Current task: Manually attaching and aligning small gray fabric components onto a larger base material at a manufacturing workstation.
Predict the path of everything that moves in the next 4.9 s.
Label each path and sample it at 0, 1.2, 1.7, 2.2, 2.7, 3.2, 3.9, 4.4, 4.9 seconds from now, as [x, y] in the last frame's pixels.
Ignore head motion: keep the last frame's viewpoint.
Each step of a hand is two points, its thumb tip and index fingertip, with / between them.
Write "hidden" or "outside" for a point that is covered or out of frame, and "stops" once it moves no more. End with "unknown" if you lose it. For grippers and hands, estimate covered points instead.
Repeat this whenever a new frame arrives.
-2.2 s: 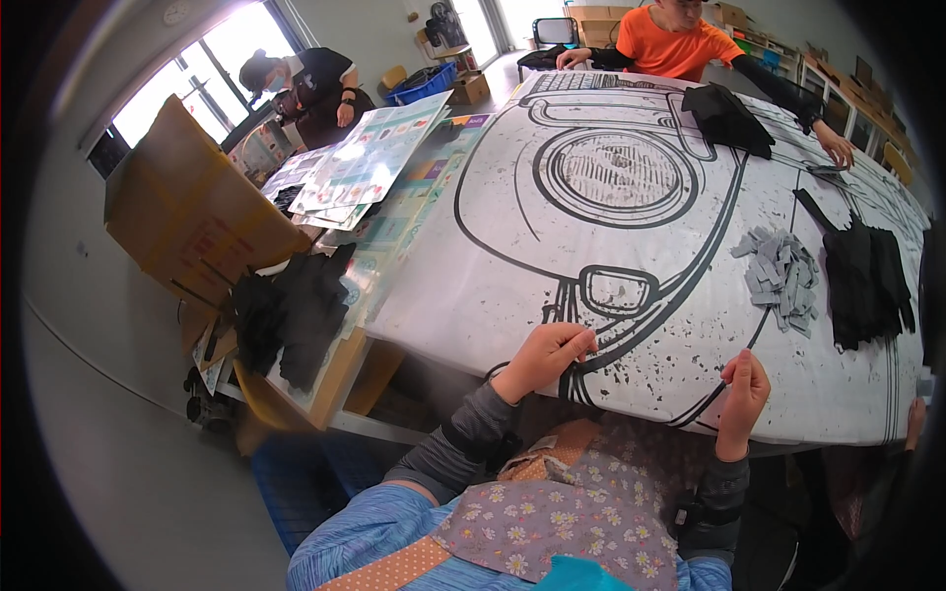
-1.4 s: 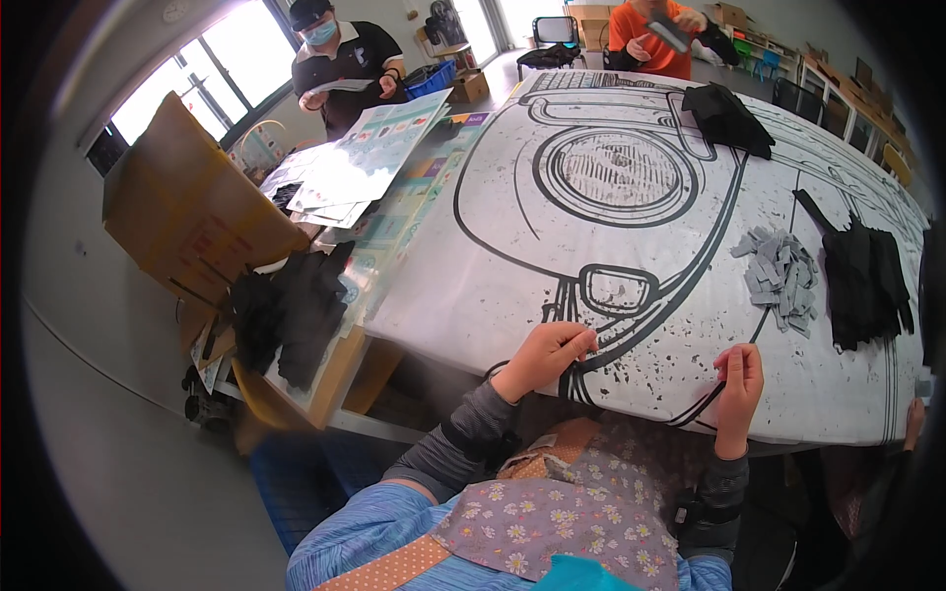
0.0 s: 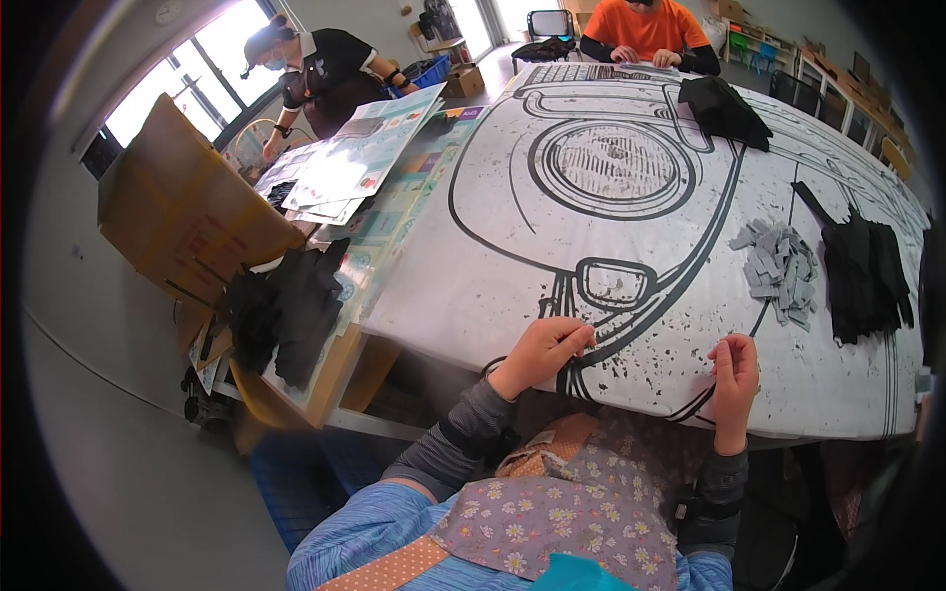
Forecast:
right hand: [725, 343]/[718, 350] [717, 348]/[710, 367] [717, 349]/[709, 369] [722, 346]/[713, 362] [724, 346]/[713, 362] [718, 349]/[710, 364] [711, 349]/[707, 364] stops

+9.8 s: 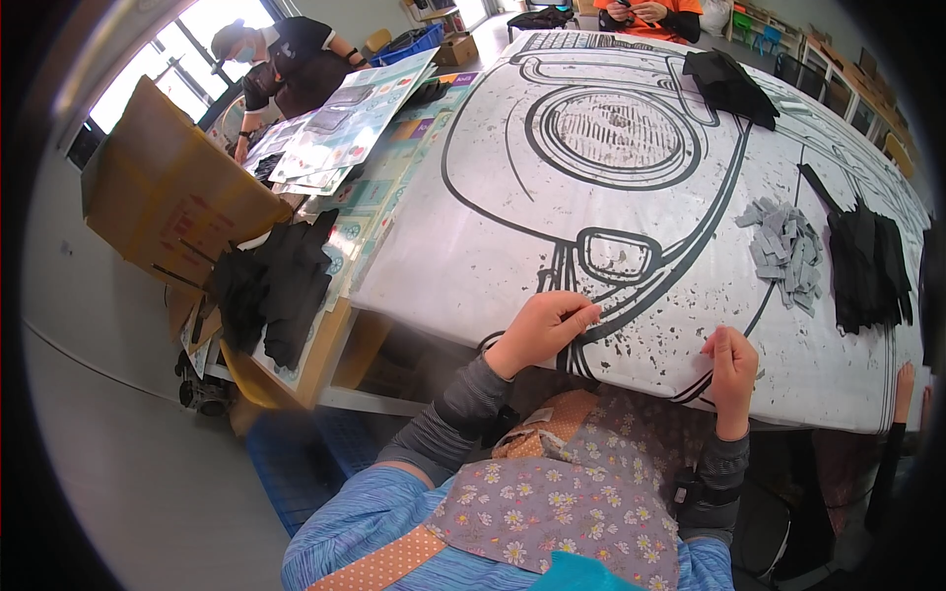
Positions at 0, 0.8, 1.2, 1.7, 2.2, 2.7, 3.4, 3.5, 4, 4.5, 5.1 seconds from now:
right hand: [721, 328]/[713, 353] [723, 328]/[713, 344] [727, 324]/[720, 326] [720, 328]/[712, 341] unknown

